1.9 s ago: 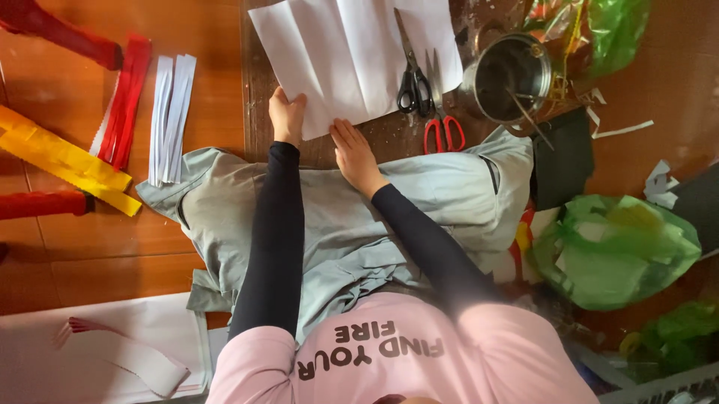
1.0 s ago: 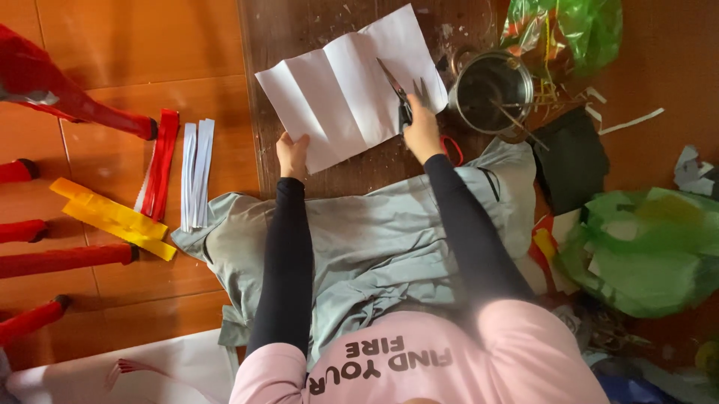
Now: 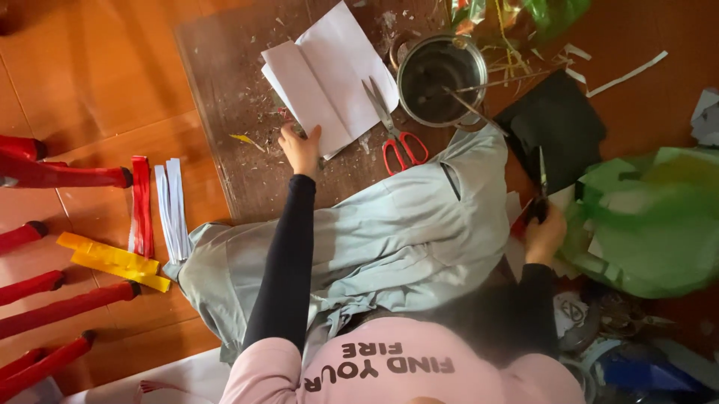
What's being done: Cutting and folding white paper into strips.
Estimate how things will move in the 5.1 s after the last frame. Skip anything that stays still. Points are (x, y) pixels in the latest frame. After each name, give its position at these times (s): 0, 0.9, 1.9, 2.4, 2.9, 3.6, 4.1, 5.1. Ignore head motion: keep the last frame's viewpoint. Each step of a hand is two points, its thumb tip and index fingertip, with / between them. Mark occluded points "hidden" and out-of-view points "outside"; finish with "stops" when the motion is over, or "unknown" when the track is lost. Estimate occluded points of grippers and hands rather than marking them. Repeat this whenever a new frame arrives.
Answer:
folded white paper: (330, 81) (324, 79) (313, 191) (317, 101) (334, 114) (336, 120) stops
left hand: (317, 127)/(288, 120) (327, 131)/(322, 118) (247, 175)/(256, 165) (271, 158)/(272, 145) (303, 157)/(302, 146) (300, 161)/(297, 146) (302, 160)/(299, 147) (311, 155)/(300, 150)
right hand: (536, 213)/(545, 199) (378, 158)/(385, 123) (353, 162)/(354, 154) (363, 65)/(364, 58) (340, 145)/(330, 133) (340, 155)/(333, 135) (343, 153)/(335, 135) (347, 153)/(335, 127)

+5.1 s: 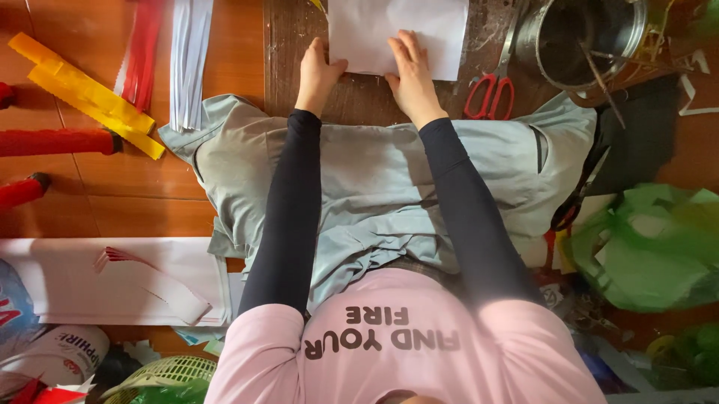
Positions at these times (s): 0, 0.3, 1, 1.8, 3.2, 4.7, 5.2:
folded white paper: (397, 31) (398, 29) (393, 24) (391, 21) (392, 9) (399, 1) outside
left hand: (343, 60)/(331, 48) (342, 57)/(341, 50) (352, 67)/(359, 42) (337, 47)/(336, 49) (333, 20)/(325, 28) (385, 40)/(393, 7) (383, 36)/outside
right hand: (390, 76)/(391, 37) (372, 80)/(370, 44) (381, 70)/(367, 37) (434, 70)/(434, 54) (446, 32)/(454, 39) (392, 57)/(395, 42) (387, 81)/(404, 44)

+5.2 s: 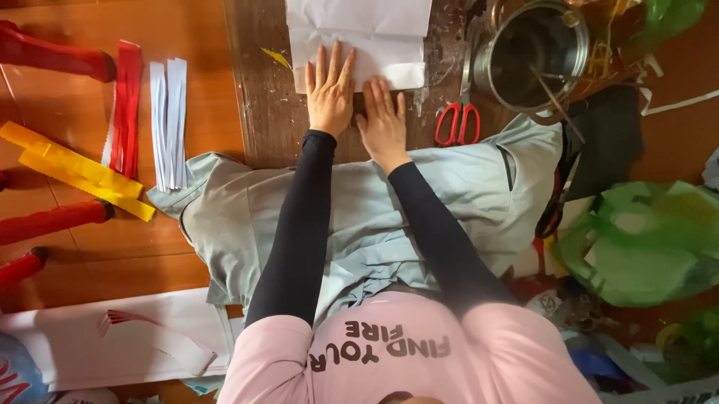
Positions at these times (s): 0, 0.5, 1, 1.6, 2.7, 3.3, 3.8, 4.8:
red-handled scissors: (463, 99) (463, 99) (463, 99) (518, 103) (395, 182) (387, 171) (374, 154) (367, 152)
folded white paper: (358, 39) (368, 33) (367, 50) (368, 59) (367, 75) (366, 68) (368, 59) (374, 81)
left hand: (347, 76)/(351, 44) (345, 80)/(325, 45) (368, 93)/(371, 91) (351, 94)/(350, 108) (343, 97)/(344, 110) (341, 96)/(340, 112) (346, 96)/(343, 107) (335, 99)/(342, 113)
right hand: (357, 116)/(367, 81) (415, 89)/(416, 68) (384, 125)/(381, 120) (496, 118)/(508, 92) (400, 165)/(378, 186) (380, 170)/(386, 178) (369, 144)/(373, 158) (366, 136)/(362, 146)

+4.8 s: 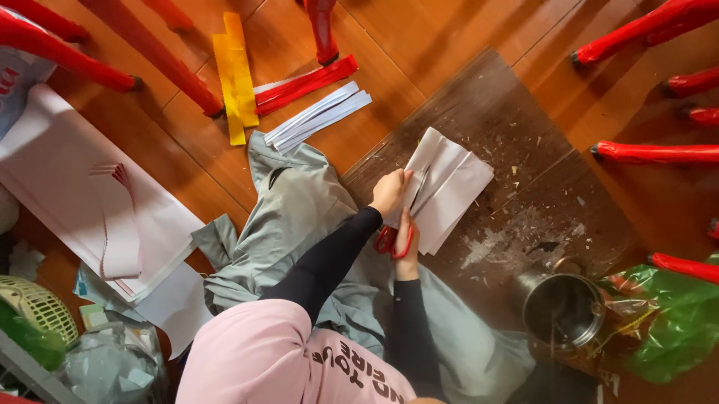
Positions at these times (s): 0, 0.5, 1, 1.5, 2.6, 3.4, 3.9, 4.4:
red-handled scissors: (408, 215) (414, 206) (425, 186) (427, 188) (520, 262) stops
folded white paper: (443, 189) (447, 187) (447, 187) (409, 172) (453, 206) (454, 206) (465, 211) (437, 185)
wide white paper offcut: hidden hidden hidden (460, 198) (475, 219) outside outside outside
left hand: (413, 173)/(405, 184) (416, 173)/(410, 184) (416, 171)/(410, 184) (408, 170)/(407, 183) (449, 215)/(441, 220) (449, 209)/(450, 212) (459, 209)/(461, 214) (432, 185)/(434, 189)
right hand: (409, 210)/(396, 213) (416, 193)/(409, 198) (421, 179)/(417, 189) (421, 183)/(421, 199) (434, 235)/(456, 237) outside outside outside

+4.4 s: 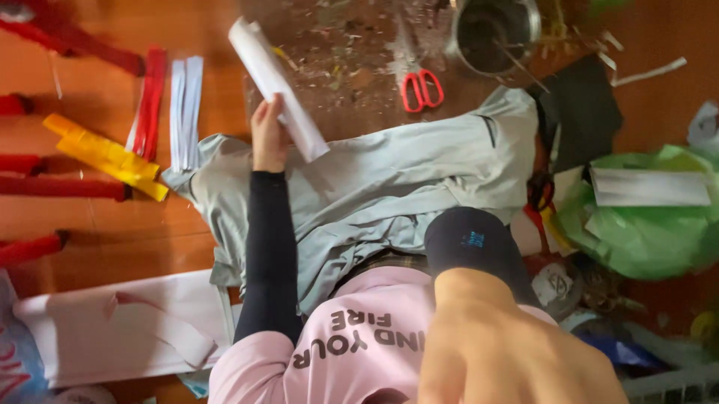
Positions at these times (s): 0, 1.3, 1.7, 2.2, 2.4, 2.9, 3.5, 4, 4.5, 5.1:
folded white paper: (279, 90) (320, 84) (320, 87) (327, 90) (327, 85) (329, 88) (326, 89) (320, 91) (321, 92) (341, 107)
left hand: (274, 95)/(282, 95) (320, 107)/(328, 86) (323, 107)/(327, 89) (324, 107)/(331, 88) (320, 104)/(328, 86) (316, 103)/(321, 86) (318, 99)/(318, 88) (320, 101)/(324, 93) (321, 102)/(320, 94) (151, 224)/(157, 221)
right hand: outside (335, 110)/(335, 99) (331, 115)/(332, 102) (339, 110)/(340, 103) (350, 103)/(352, 103) (349, 106)/(351, 94) (348, 110)/(352, 84) (325, 114)/(328, 108) (332, 114)/(332, 108) (349, 120)/(347, 108)

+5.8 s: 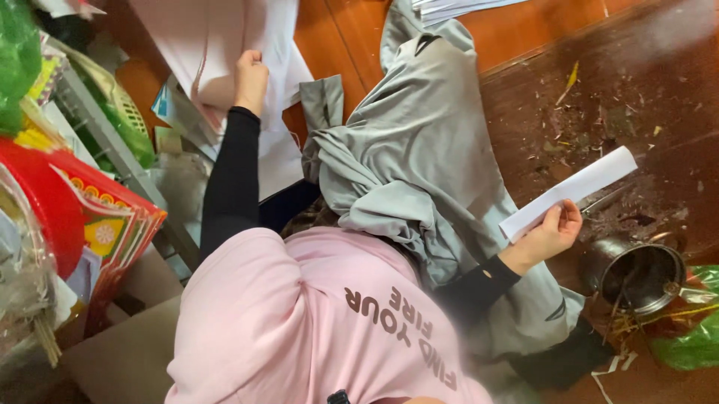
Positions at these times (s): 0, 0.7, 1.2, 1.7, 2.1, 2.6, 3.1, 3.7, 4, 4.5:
folded white paper: (568, 194) (562, 182) (566, 161) (581, 204) (532, 223) (554, 220) (542, 218) (536, 225) (538, 226) (531, 213)
bundle of folded white paper strips: (273, 67) (258, 145) (305, 136) stops
left hand: (266, 66)/(269, 57) (240, 145)/(239, 147) (487, 109)/(486, 104) (565, 193)/(564, 194) (554, 194)/(563, 199) (545, 207)/(541, 206) (538, 209)/(538, 205) (543, 218)/(557, 209) (545, 222)/(539, 227) (556, 207)/(540, 214)
right hand: (551, 188)/(561, 180) (550, 192)/(558, 184) (549, 183)/(570, 180) (570, 210)/(571, 205) (561, 222)/(566, 216) (578, 231)/(583, 220) (596, 234)/(600, 224) (575, 222)/(568, 222) (577, 220)/(573, 223) (573, 210)/(571, 211)

